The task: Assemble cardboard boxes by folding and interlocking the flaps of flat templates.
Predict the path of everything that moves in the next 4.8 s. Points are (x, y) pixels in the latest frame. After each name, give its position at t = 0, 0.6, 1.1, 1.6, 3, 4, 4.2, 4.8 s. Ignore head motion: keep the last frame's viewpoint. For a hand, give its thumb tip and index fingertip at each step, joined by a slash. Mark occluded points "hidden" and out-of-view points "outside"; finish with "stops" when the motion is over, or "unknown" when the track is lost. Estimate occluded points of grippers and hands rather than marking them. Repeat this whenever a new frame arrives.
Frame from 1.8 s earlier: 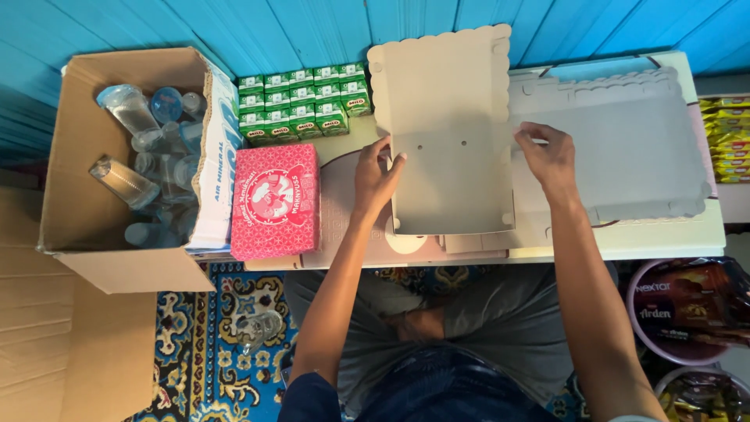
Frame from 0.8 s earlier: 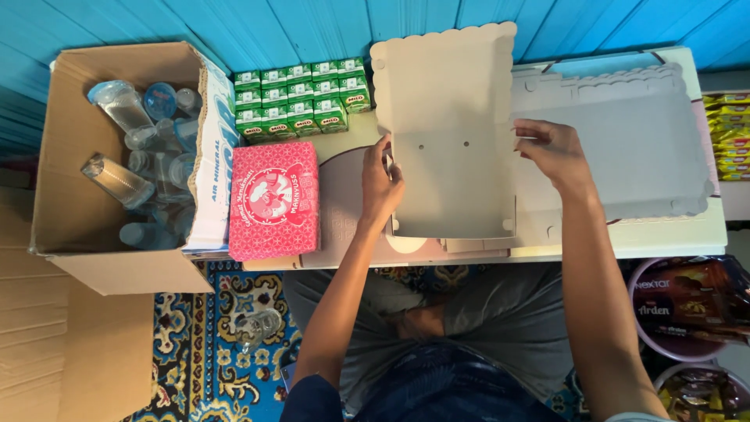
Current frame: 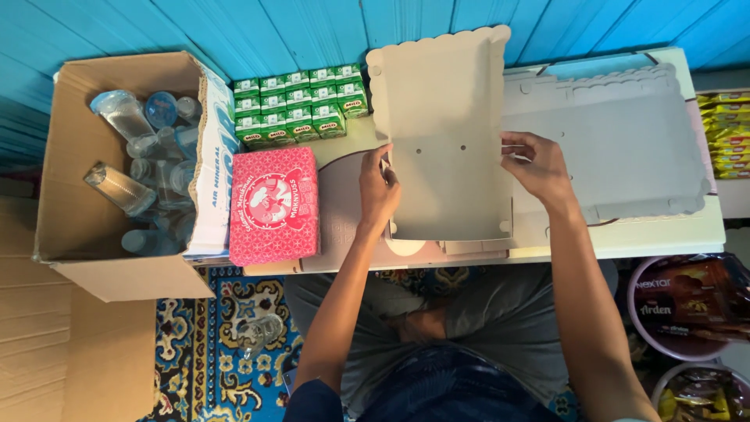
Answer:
pink and beige cardboard snack box template: (444, 142) (446, 142) (445, 141) (447, 142) (448, 142) (442, 158) (443, 162) (468, 173)
left hand: (386, 170)/(389, 146) (392, 170)/(387, 151) (398, 170)/(390, 144) (402, 164)/(398, 142) (400, 157)/(392, 161) (408, 165)/(380, 149) (406, 173)/(374, 159) (358, 196)/(404, 173)
right hand: (505, 162)/(503, 136) (504, 146)/(501, 142) (504, 146)/(502, 135) (508, 148)/(500, 139) (497, 145)/(499, 155) (470, 172)/(484, 143) (443, 233)/(455, 203) (523, 245)/(513, 202)

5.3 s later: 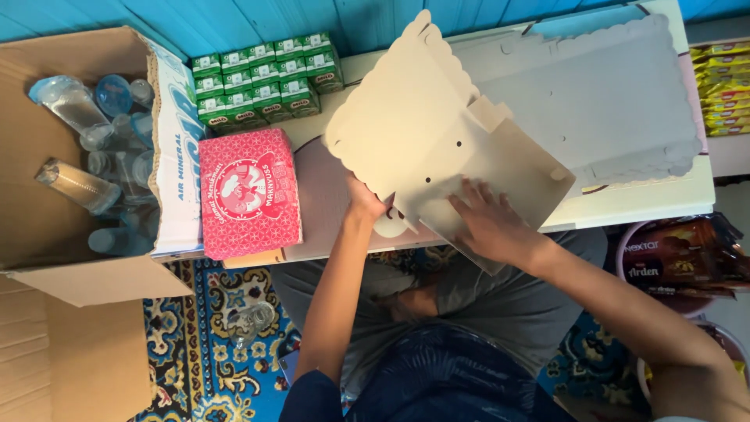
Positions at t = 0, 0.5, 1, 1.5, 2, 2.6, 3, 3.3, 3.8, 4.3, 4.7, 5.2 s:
pink and beige cardboard snack box template: (444, 150) (493, 166) (498, 168) (500, 184) (457, 160) (443, 134) stops
left hand: (353, 141)/(395, 126) (403, 162)/(450, 136) (416, 161)/(456, 139) (378, 213)/(394, 168) (406, 195)/(373, 169) (410, 180)/(355, 169) (411, 188)/(391, 160) (407, 185)/(391, 151) (408, 172)/(398, 161) (412, 178)/(394, 164) (411, 183)/(396, 166) (408, 181)/(397, 172)
right hand: (455, 237)/(450, 198) (455, 240)/(455, 202) (455, 243)/(447, 197) (461, 214)/(451, 171) (469, 146)/(464, 130) (497, 120)/(520, 106) (507, 131)/(503, 104) (493, 122)/(490, 94) (510, 98)/(503, 105) (499, 114)/(501, 109) (481, 142)/(500, 112) (453, 163)/(492, 116)

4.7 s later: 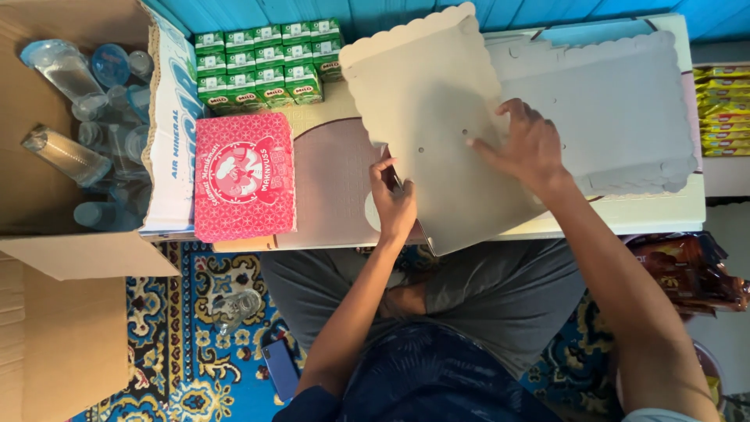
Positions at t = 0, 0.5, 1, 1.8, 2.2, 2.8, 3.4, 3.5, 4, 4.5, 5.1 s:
pink and beige cardboard snack box template: (442, 134) (442, 135) (454, 131) (457, 135) (460, 153) (457, 151) (452, 159) (452, 163) (452, 165) (455, 158) (456, 155)
left hand: (410, 181)/(396, 162) (407, 179)/(397, 168) (411, 159)/(392, 157) (379, 139)/(358, 123) (395, 148)/(375, 127) (397, 153)/(386, 131) (394, 157)/(391, 152) (393, 158)/(391, 154) (383, 157)/(389, 158) (381, 156)/(382, 149) (390, 164)/(385, 169)
right hand: (483, 145)/(504, 116) (453, 164)/(495, 120) (529, 128)/(533, 123) (520, 107)/(520, 108) (508, 114)/(535, 114) (504, 160)/(532, 122) (412, 183)/(416, 177) (398, 179)/(400, 173) (378, 172)/(390, 172) (391, 170)/(392, 168) (390, 167)/(393, 167)

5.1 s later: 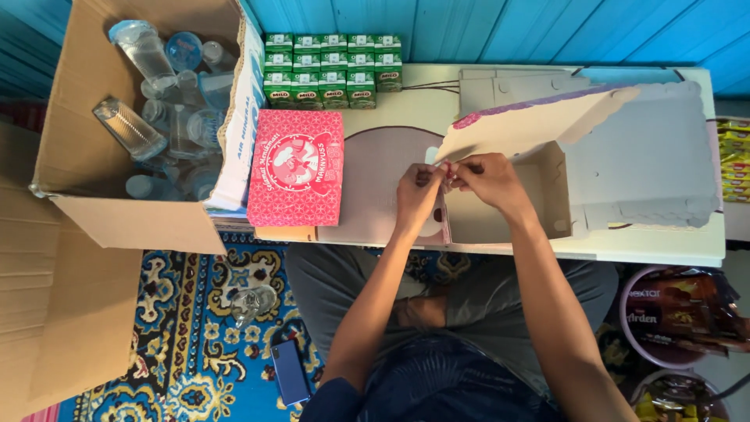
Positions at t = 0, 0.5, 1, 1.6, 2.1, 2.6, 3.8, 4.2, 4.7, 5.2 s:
left hand: (445, 167)/(437, 173) (431, 175)/(436, 178) (442, 168)/(445, 176) (444, 172)/(444, 180) (445, 171)/(445, 178) (436, 175)/(440, 179) stops

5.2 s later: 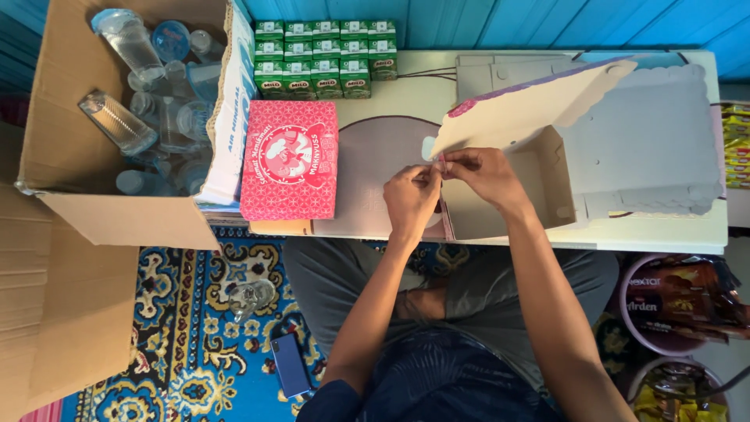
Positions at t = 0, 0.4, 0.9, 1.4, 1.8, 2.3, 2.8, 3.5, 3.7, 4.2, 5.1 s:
pink and beige cardboard snack box template: (511, 149) (509, 150) (507, 152) (506, 154) (505, 150) (507, 157) (513, 155) (505, 156) (498, 151) (484, 152) (478, 151)
left hand: (437, 169)/(436, 172) (437, 169)/(438, 170) (442, 170)/(438, 173) (439, 171)/(438, 175) (443, 172)/(439, 174) (440, 174)/(432, 166) (484, 255)/(434, 184) (479, 227)/(440, 173) (465, 223)/(433, 169) (479, 213)/(449, 162) (544, 153)/(533, 156)
right hand: (445, 168)/(442, 158) (442, 168)/(440, 159) (443, 166)/(440, 159) (443, 168)/(440, 159) (446, 165)/(440, 157) (452, 174)/(451, 159) (575, 238)/(610, 184) (517, 226)/(558, 190) (507, 228)/(550, 188) (539, 214)/(543, 183) (544, 168)/(537, 171)

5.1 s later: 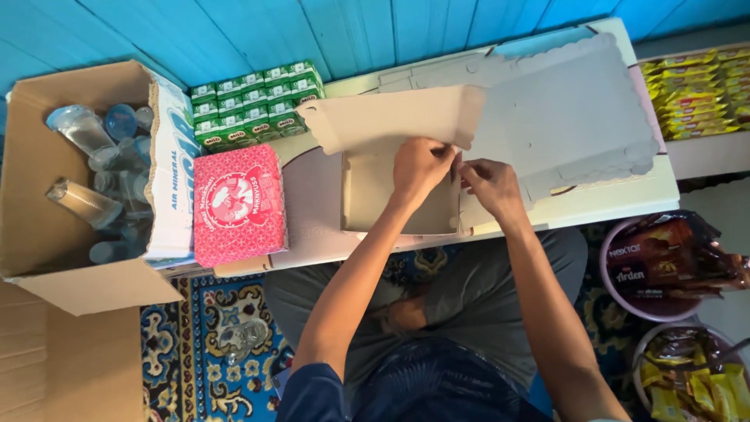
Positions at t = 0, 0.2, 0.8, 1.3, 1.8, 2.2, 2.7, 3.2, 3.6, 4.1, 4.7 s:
left hand: (456, 151)/(452, 155) (456, 156)/(449, 156) (451, 155)/(447, 155) (450, 153)/(446, 156) (451, 153)/(448, 160) (451, 153)/(447, 160) (450, 153)/(447, 159) (447, 159)/(446, 157) (449, 163)/(445, 159) (447, 165)/(450, 164) (454, 166)/(452, 164)

